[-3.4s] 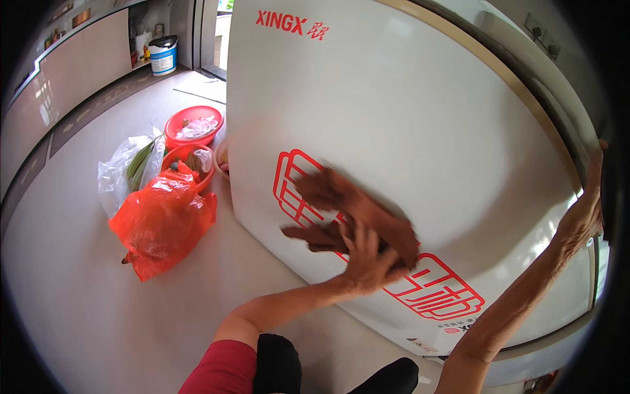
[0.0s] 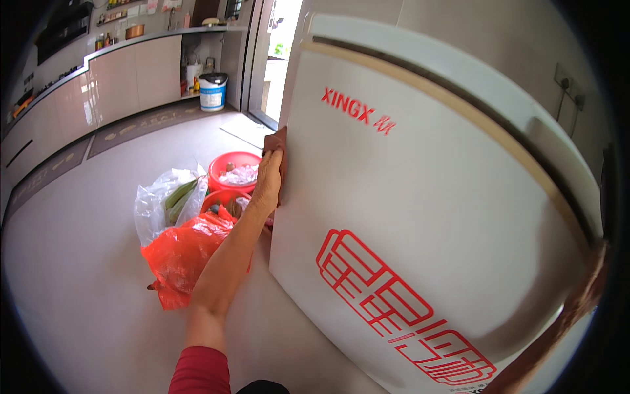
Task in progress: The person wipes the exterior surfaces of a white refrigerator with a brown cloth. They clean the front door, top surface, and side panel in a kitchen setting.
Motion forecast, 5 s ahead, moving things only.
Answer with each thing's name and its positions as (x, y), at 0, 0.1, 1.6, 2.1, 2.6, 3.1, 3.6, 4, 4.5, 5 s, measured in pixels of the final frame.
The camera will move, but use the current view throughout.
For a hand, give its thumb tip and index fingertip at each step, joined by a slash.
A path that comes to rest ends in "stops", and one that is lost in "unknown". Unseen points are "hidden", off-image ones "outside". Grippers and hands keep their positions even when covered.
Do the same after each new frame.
brown cloth: (277, 150) (282, 126) (427, 70) (434, 121) hidden (577, 193) (561, 180) (550, 179) hidden (592, 232)
left hand: (279, 151)/(290, 151) (292, 121)/(302, 121) (458, 90)/(448, 82) (454, 169)/(465, 148) unknown

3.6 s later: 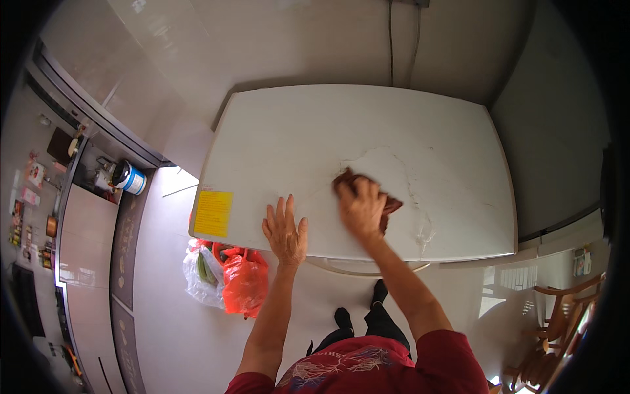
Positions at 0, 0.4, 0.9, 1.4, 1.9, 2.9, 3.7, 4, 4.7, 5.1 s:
brown cloth: (362, 194) (334, 231) (457, 224) (442, 169) (444, 128) (561, 73) (538, 65) (518, 87) (562, 89) hidden
left hand: (308, 218)/(289, 199) (306, 221)/(291, 200) (312, 221)/(294, 199) (384, 207)/(378, 178) (409, 198)/(401, 171) (401, 205)/(393, 178) (405, 202)/(398, 174) (405, 204)/(397, 176) (405, 200)/(402, 172) (404, 197)/(399, 171)
right hand: (347, 196)/(342, 185) (321, 252)/(311, 238) (457, 235)/(456, 220) (431, 181)/(429, 167) (432, 133)/(430, 124) (554, 70)/(554, 62) (531, 68)/(531, 55) (512, 91)/(512, 81) (554, 98)/(555, 82) unknown

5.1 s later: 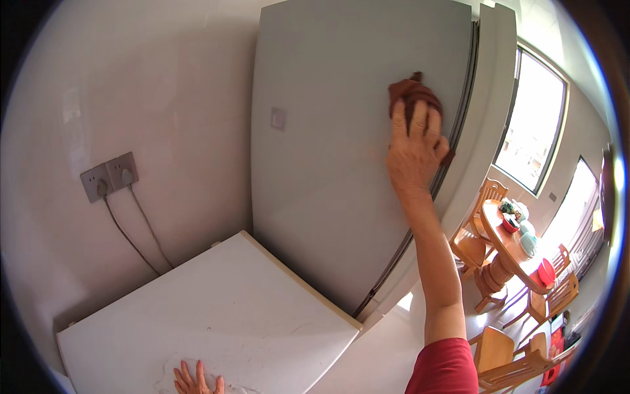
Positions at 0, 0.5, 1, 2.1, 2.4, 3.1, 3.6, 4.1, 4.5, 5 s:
brown cloth: (416, 108) (352, 211) (388, 229) (288, 230) (271, 217) (344, 281) (333, 307) (266, 256) (204, 268) (212, 258)
left hand: (221, 377)/(199, 362) (220, 379)/(199, 363) (218, 379)/(198, 364) (221, 384)/(200, 371) (219, 388)/(200, 373) (218, 380)/(200, 363) (222, 380)/(202, 364) (231, 388)/(212, 370) stops
right hand: (405, 129)/(403, 105) (344, 228)/(338, 212) (389, 249)/(385, 241) (289, 248)/(282, 239) (275, 236)/(266, 227) (346, 295)/(343, 294) (327, 315)/(324, 301) (261, 265)/(258, 255) (195, 278)/(192, 273) (202, 262)/(199, 256)

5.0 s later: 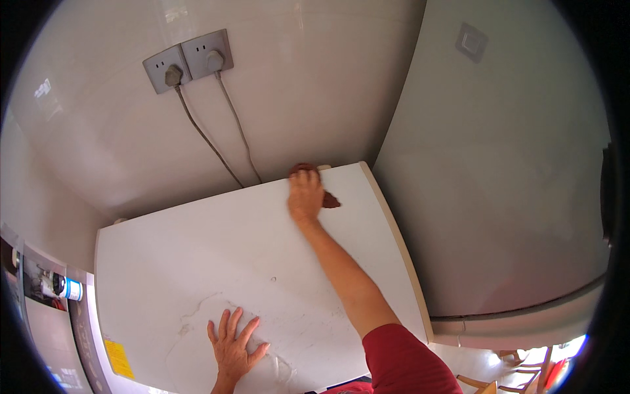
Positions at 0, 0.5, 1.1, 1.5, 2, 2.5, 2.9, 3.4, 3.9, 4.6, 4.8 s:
brown cloth: (311, 183) (357, 196) (291, 310) (349, 335) (369, 209) (296, 308) (406, 322) (343, 325) (331, 250) (265, 196) (315, 180)
left hand: (268, 345)/(255, 324) (267, 344)/(255, 322) (266, 340)/(256, 316) (265, 340)/(256, 318) (262, 344)/(252, 322) (257, 336)/(253, 314) (259, 331)/(254, 310) (200, 320)/(188, 301) (178, 318)/(163, 300) (177, 326)/(161, 307) (177, 328)/(160, 310)
right hand: (296, 184)/(295, 177) (349, 201)/(348, 192) (290, 324)/(277, 321) (343, 341)/(337, 333) (362, 201)/(366, 188) (286, 318)/(284, 310) (403, 322)/(407, 313) (332, 326)/(337, 315) (322, 254)/(325, 242) (256, 197)/(256, 194) (307, 180)/(310, 173)

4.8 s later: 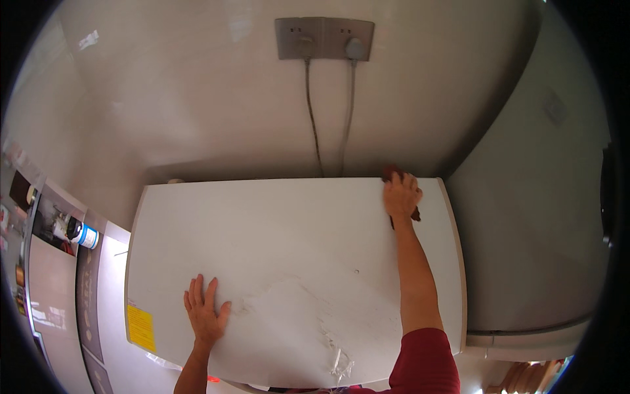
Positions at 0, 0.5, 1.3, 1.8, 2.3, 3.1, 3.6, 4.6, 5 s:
brown cloth: (399, 185) (330, 187) (283, 204) (394, 231) (216, 262) (289, 196) (211, 189) (194, 197) (317, 203)
left hand: (228, 305)/(214, 283) (234, 303)/(219, 281) (231, 300)/(215, 280) (233, 297)/(219, 277) (198, 291)/(190, 268) (183, 271)/(171, 252) (182, 271)/(171, 253) (178, 270)/(160, 251) (178, 268)/(161, 251)
right hand: (392, 183)/(395, 178) (316, 180)/(316, 175) (274, 209)/(275, 193) (386, 228)/(393, 219) (206, 272)/(204, 259) (282, 197)/(285, 188) (201, 190)/(205, 177) (187, 208)/(187, 193) (300, 207)/(314, 192)

